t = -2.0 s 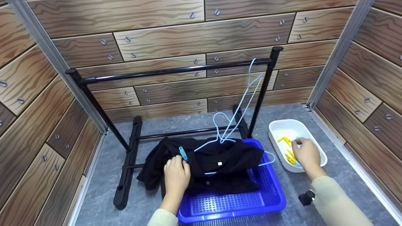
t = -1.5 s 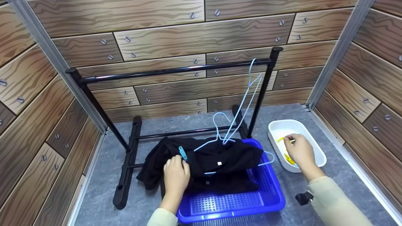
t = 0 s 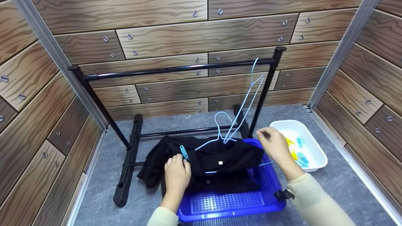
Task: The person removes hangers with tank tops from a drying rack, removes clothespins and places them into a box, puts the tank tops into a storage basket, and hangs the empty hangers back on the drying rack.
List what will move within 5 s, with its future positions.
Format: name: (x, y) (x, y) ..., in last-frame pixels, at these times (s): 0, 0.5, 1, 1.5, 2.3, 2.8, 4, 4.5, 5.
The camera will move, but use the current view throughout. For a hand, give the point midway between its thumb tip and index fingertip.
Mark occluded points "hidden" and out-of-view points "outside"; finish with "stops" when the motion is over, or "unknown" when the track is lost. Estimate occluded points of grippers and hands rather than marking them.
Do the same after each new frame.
black tank top: (220, 161) (221, 161) (221, 161) (220, 161) (231, 158) stops
right hand: (261, 135) (250, 130) (238, 126) (220, 133) (198, 149) (195, 150) (189, 150) (189, 152) (191, 149)

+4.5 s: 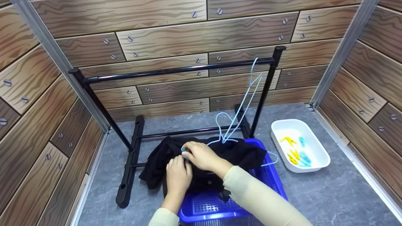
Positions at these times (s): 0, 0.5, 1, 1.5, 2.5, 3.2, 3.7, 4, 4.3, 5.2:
blue clothespin: (184, 151) (186, 152) (187, 152) (187, 151) (190, 144) (191, 144) (191, 145) (192, 145) (194, 147) (208, 141)
black tank top: (233, 158) (233, 158) (233, 158) (233, 158) (234, 158) (235, 158) (235, 157) (235, 157) (236, 157) (214, 166)
light blue wire hanger: (221, 139) (221, 140) (222, 140) (222, 140) (222, 140) (222, 140) (221, 140) (221, 139) (221, 139) (220, 130)
right hand: (189, 153) (192, 150) (193, 150) (192, 149) (195, 144) (195, 147) (195, 150) (196, 150) (198, 151) (212, 144)

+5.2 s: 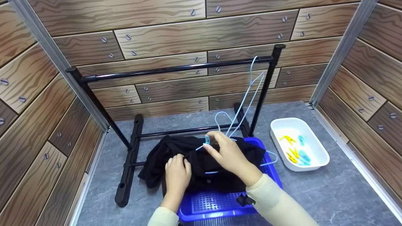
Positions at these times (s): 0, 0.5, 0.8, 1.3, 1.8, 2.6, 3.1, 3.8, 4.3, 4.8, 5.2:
blue clothespin: (207, 140) (217, 136) (224, 134) (237, 129) (250, 125) (273, 125) (287, 126) (293, 128) (293, 132) (294, 138) (292, 142)
black tank top: (214, 164) (218, 162) stops
light blue wire hanger: (219, 129) (212, 141) (218, 139) stops
right hand: (211, 143) (221, 140) (228, 137) (240, 131) (253, 127) (274, 128) (288, 129) (295, 130) (294, 134) (293, 139) (292, 142)

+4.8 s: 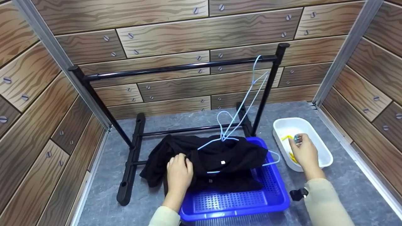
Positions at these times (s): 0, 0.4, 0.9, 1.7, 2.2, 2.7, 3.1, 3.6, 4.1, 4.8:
blue clothespin: (296, 138) (295, 142) (293, 145) (294, 147) (293, 148) (294, 148) (293, 149) hidden hidden hidden
right hand: (296, 140) (295, 142) (293, 144) (294, 149) stops

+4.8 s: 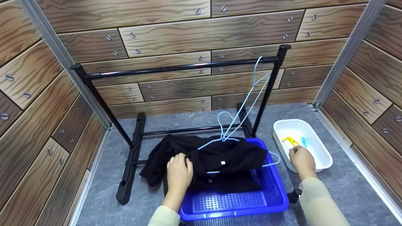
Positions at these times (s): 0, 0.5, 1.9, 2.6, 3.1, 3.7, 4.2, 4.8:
right hand: (294, 152) (295, 150) (292, 144) (283, 142) (279, 141) (273, 143) (265, 149) (263, 151)

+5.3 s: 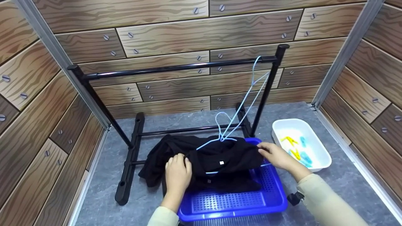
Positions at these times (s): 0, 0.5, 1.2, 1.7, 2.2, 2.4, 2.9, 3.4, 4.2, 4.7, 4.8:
light blue wire hanger: (220, 139) (220, 139) (219, 141) (218, 143) (218, 143) (218, 143) (211, 141) (209, 139) (205, 138) (203, 136) (203, 135)
right hand: (261, 152) (258, 152) (257, 154) (253, 151) (246, 151) (245, 151) (250, 146) (258, 145) (267, 142) (261, 145) (260, 145)

